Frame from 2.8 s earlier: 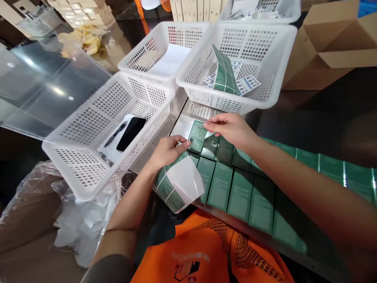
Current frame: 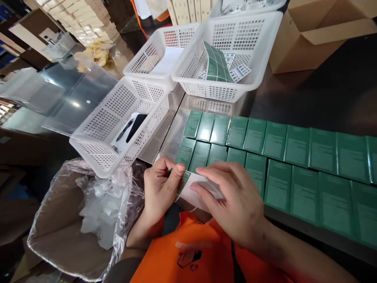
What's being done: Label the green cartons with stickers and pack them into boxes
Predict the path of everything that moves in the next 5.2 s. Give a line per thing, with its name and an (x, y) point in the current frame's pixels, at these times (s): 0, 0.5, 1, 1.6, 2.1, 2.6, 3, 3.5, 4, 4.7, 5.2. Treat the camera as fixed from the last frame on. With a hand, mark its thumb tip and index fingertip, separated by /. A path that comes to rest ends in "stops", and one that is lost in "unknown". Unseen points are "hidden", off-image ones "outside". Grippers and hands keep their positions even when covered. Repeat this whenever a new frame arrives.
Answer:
sheet of green stickers: (191, 191) (186, 190) (181, 188) (180, 175) (168, 210) (178, 214) (180, 212) (181, 211) (177, 190) (179, 160) (182, 170)
green sticker: hidden hidden hidden (166, 210) (205, 158) (199, 160) stops
left hand: (182, 162)/(175, 176) (180, 170)/(179, 173) (173, 161)/(181, 161) (164, 153)/(163, 160) (182, 165)/(179, 175) (193, 170)/(187, 182) (191, 170)/(185, 180) (192, 171)/(183, 179) (164, 151)/(166, 158) (165, 163)/(148, 136) (163, 152)/(160, 160)
right hand: (199, 181)/(193, 171) (188, 179)/(187, 170) (194, 169)/(185, 169) (181, 227)/(180, 232) (213, 147)/(215, 149) (204, 151)/(204, 151) (204, 152)/(204, 154) (203, 153)/(204, 155) (195, 168)/(201, 156) (199, 167)/(200, 153) (206, 163)/(202, 157)

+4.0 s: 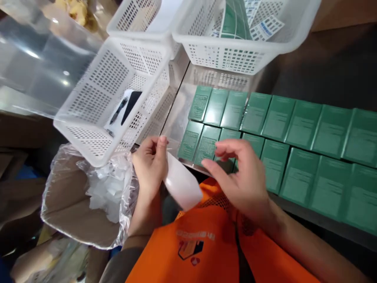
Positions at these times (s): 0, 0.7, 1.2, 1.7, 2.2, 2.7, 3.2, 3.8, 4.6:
sheet of green stickers: (181, 182) (185, 150) (188, 161) (176, 151) (181, 165) (187, 165) (193, 160) (192, 159) (219, 157)
green sticker: hidden (205, 164) (208, 164) (187, 203) (230, 108) (215, 108) (214, 111) (214, 111) (218, 109)
left hand: (166, 138)/(168, 146) (166, 154)/(143, 119) (164, 141)/(160, 149) (154, 120)/(154, 133) (190, 107)/(193, 124) (207, 116)/(203, 125) (205, 119)/(201, 125) (205, 119)/(203, 126) (205, 122)/(190, 105)
right hand: (204, 159)/(213, 145) (210, 158)/(212, 141) (218, 153)/(213, 145) (221, 212)/(207, 224) (238, 93)/(240, 94) (219, 94)/(220, 96) (218, 99)/(220, 100) (218, 101)/(221, 90) (241, 144)/(238, 136)

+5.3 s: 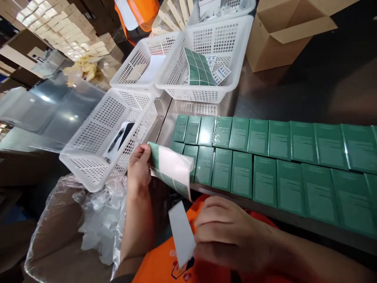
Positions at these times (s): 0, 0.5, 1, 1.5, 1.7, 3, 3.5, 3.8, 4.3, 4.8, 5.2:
sheet of green stickers: (172, 168) (178, 220) (184, 223) (184, 223) (184, 222) (192, 166) (161, 195) (181, 188) (186, 188) (187, 188) (191, 183)
green sticker: (182, 233) (209, 162) (205, 166) (204, 166) (205, 166) hidden (207, 163) stops
green sticker: hidden hidden hidden hidden hidden (177, 198) (215, 131) (208, 131) stops
left hand: (152, 143)/(149, 150) (191, 165)/(194, 168) (198, 174)/(191, 185) (198, 175)/(191, 185) (199, 176)/(191, 186) (169, 147)/(167, 152) (186, 133)/(189, 140) (200, 137)/(197, 144) (200, 140)/(197, 147) (200, 140)/(197, 147) (189, 131)/(187, 135)
right hand: (206, 250)/(199, 254) (212, 154)/(218, 151) (208, 156)/(210, 158) (207, 156)/(210, 160) (207, 157)/(211, 155) (189, 213)/(188, 214) (220, 119)/(223, 120) (208, 121)/(210, 120) (207, 124)/(209, 124) (208, 125)/(210, 126) (209, 124)/(215, 114)

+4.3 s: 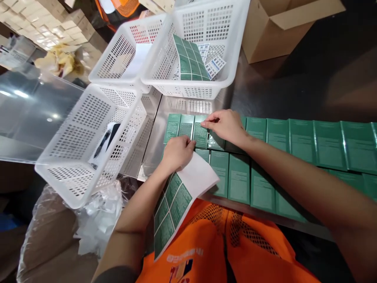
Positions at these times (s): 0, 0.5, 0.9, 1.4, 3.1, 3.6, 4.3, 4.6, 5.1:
sheet of green stickers: (180, 195) (181, 195) (185, 191) (190, 185) (155, 235) (190, 247) (194, 244) (191, 245) (203, 204)
green sticker: hidden hidden hidden hidden (248, 209) (220, 178) (217, 176) (218, 176) (222, 168)
left hand: (193, 141)/(190, 150) (193, 142)/(190, 150) (180, 134)/(179, 138) (151, 132)/(151, 128) (158, 164)/(167, 188) (211, 188)/(204, 198) (210, 187)/(204, 197) (209, 188)/(202, 200) (165, 158)/(170, 177)
right hand: (201, 123)/(203, 123) (202, 125)/(204, 126) (203, 124)/(209, 112) (202, 205)/(204, 190) (262, 198)/(263, 201) (221, 166)/(222, 166) (220, 164)/(222, 167) (219, 166)/(224, 151) (215, 205)/(214, 196)

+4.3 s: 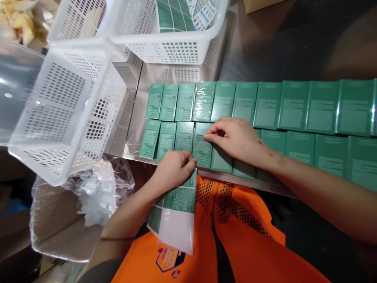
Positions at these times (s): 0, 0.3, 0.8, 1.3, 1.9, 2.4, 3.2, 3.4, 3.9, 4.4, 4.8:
sheet of green stickers: (176, 209) (173, 210) (180, 171) (183, 157) (175, 173) (183, 160) (187, 160) (188, 164) (195, 151) (208, 167) (203, 173)
green sticker: hidden hidden (176, 167) (179, 163) (208, 99) (205, 102) stops
green sticker: hidden hidden hidden hidden hidden hidden hidden hidden (175, 130) (200, 139) (198, 146)
left hand: (195, 159)/(188, 168) (193, 160)/(186, 171) (136, 125)/(144, 147) (147, 118)/(153, 137) (197, 115)/(194, 123) (197, 112)/(189, 121) (194, 116)/(191, 124) (193, 114)/(189, 124) (158, 93)/(169, 113) (190, 107)/(196, 129) (197, 128)/(195, 131)
right hand: (206, 135)/(208, 139) (205, 137)/(211, 122) (193, 171)/(192, 163) (192, 187)/(184, 196) (217, 83)/(219, 85) (210, 88)/(210, 91) (209, 93)/(221, 75) (199, 92)/(215, 73) (204, 89)/(207, 71) (218, 128)/(213, 127) (209, 151)/(200, 152)

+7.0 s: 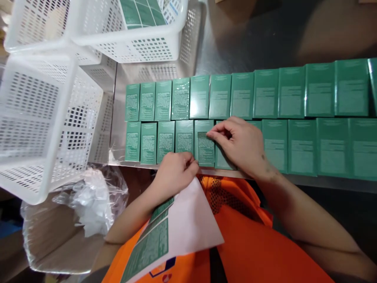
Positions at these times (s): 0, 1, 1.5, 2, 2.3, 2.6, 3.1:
sheet of green stickers: (174, 228) (165, 223) (158, 216) (167, 237) (168, 237) (173, 234) (176, 228)
green sticker: (206, 148) (203, 156) (213, 167) (204, 148) stops
left hand: (194, 162)/(191, 172) (199, 162)/(196, 130) (200, 166)/(196, 132) (194, 157)/(186, 171) (196, 161)/(189, 172) (197, 159)/(189, 175) (197, 158)/(193, 171)
right hand: (208, 132)/(211, 135) (211, 156)/(209, 159) (232, 152)/(231, 157) (209, 133)/(212, 136) (209, 131)/(211, 134) (206, 132)/(209, 135) (207, 132)/(209, 137)

